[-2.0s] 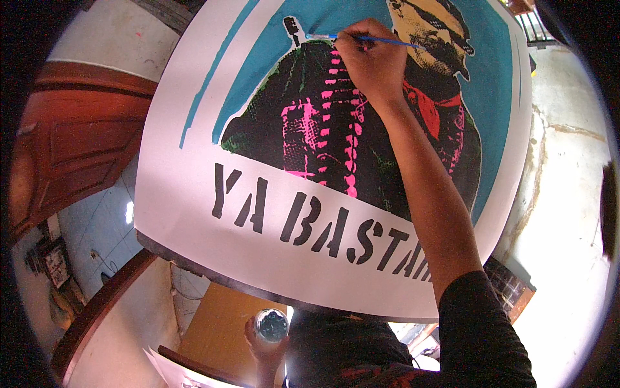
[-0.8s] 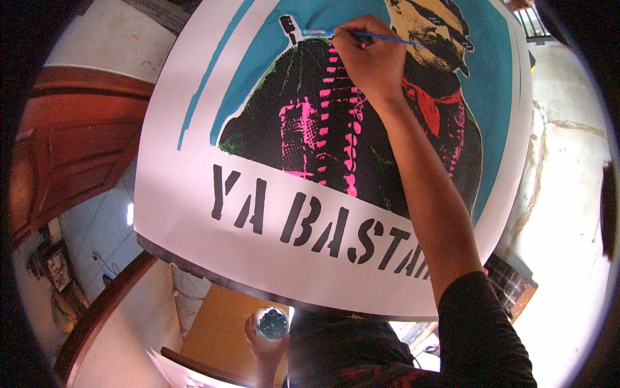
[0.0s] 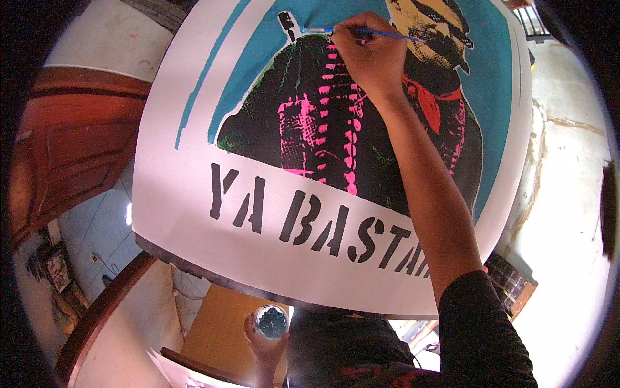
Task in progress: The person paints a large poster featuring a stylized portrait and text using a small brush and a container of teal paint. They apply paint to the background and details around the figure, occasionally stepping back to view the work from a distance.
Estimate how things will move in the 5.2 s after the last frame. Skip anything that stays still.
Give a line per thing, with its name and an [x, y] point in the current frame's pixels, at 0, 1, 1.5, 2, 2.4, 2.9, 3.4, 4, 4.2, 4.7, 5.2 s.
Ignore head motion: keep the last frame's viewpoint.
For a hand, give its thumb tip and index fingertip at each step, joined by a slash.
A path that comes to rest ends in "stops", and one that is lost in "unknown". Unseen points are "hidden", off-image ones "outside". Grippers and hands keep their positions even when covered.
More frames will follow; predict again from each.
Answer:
thin blue-handled paintbrush: [358, 31] [375, 32] [365, 32] [362, 34] [362, 34] [371, 35] [372, 35] [365, 34] [359, 30] stops
right hand: [338, 29]/[342, 29] [353, 25]/[354, 26] [345, 27]/[348, 28] [341, 32]/[343, 32] [342, 32]/[347, 34] [345, 30]/[350, 31] [347, 30]/[350, 31] [342, 30]/[343, 30] [340, 27]/[340, 27] [336, 30]/[338, 30] [337, 31]/[339, 32]

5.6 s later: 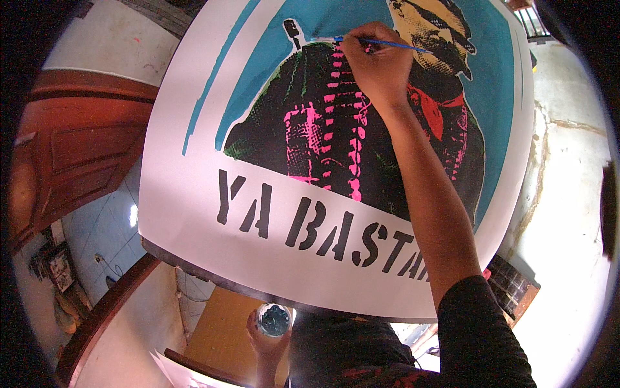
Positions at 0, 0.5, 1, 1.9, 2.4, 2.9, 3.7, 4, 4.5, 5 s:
thin blue-handled paintbrush: [371, 42] [373, 42] [363, 39] [379, 29] [468, 180] [394, 161] [299, 101] [302, 108] [299, 112] [299, 112]
clear cup of teal paint: [274, 320] [273, 320] [273, 321] [261, 325] [253, 336] [234, 328] [244, 333] [245, 331] stops
left hand: [287, 330]/[253, 313] [287, 330]/[253, 314] [287, 329]/[251, 313] [279, 332]/[239, 318] [274, 340]/[226, 334] [254, 334]/[209, 324] [260, 342]/[224, 329] [263, 340]/[225, 326] stops
right hand: [347, 37]/[348, 38] [352, 37]/[353, 37] [344, 37]/[346, 37] [372, 21]/[374, 23] [467, 175]/[462, 177] [371, 153]/[373, 150] [266, 104]/[267, 96] [269, 109]/[267, 104] [267, 113]/[263, 109] [266, 114]/[263, 110]

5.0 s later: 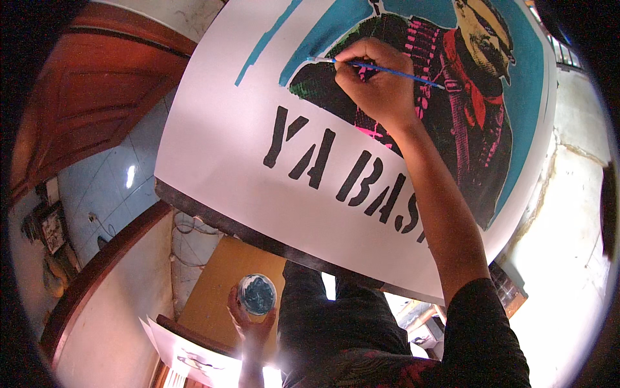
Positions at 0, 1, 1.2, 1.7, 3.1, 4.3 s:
thin blue-handled paintbrush: [376, 69] [411, 57] [390, 140] [446, 149] [312, 259] [380, 52]
clear cup of teal paint: [257, 296] [249, 285] [231, 204] [296, 94] [214, 188] [261, 226]
left hand: [274, 308]/[235, 287] [275, 302]/[223, 280] [264, 223]/[176, 202] [334, 143]/[199, 72] [281, 207]/[143, 216] [289, 239]/[207, 242]
right hand: [340, 62]/[340, 57] [369, 53]/[373, 49] [339, 126]/[347, 114] [375, 113]/[380, 105] [252, 234]/[236, 246] [344, 50]/[342, 46]

